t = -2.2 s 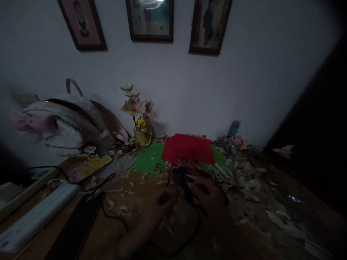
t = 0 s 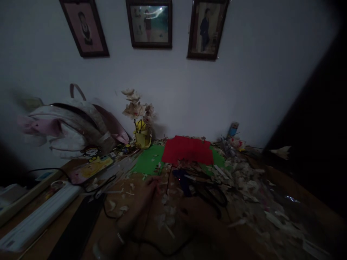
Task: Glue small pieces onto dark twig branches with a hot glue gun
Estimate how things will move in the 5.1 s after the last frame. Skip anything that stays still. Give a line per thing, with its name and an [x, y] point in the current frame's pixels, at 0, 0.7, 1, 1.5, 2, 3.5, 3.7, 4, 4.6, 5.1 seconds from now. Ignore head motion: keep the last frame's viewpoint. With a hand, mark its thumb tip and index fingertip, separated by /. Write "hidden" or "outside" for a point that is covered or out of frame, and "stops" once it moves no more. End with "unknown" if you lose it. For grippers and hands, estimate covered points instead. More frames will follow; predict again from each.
right hand: [180, 209]/[183, 213] [180, 204]/[184, 209] [180, 206]/[183, 210] [180, 205]/[184, 211] [180, 205]/[183, 210] [224, 172]/[225, 173] [222, 175]/[222, 172] [230, 173]/[229, 175] [216, 175]/[213, 167] [220, 168]/[217, 169]

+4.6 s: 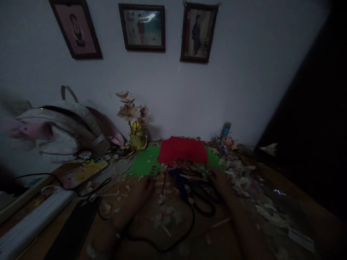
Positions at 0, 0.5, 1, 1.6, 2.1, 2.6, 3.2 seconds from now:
left hand: [151, 182]/[153, 182] [153, 182]/[155, 182] [154, 181]/[157, 180] [175, 216]/[179, 196] [169, 206]/[173, 198] [171, 196]/[169, 199] [172, 199]/[171, 203]
right hand: [210, 174]/[208, 166] [214, 166]/[211, 168] [214, 166]/[212, 167] [178, 209]/[177, 210] [191, 190]/[191, 190] [180, 200]/[188, 210] [173, 203]/[173, 208]

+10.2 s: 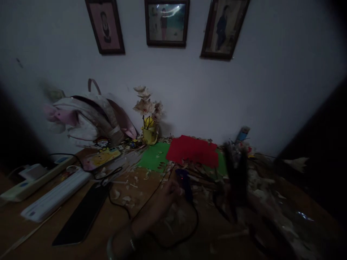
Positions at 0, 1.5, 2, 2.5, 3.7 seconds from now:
large black scissors: [239, 191] hidden hidden [189, 202] [189, 201]
left hand: [183, 190]/[179, 191] [168, 177]/[164, 177] [168, 177]/[163, 178] [168, 178]/[161, 183] [171, 178]/[170, 186]

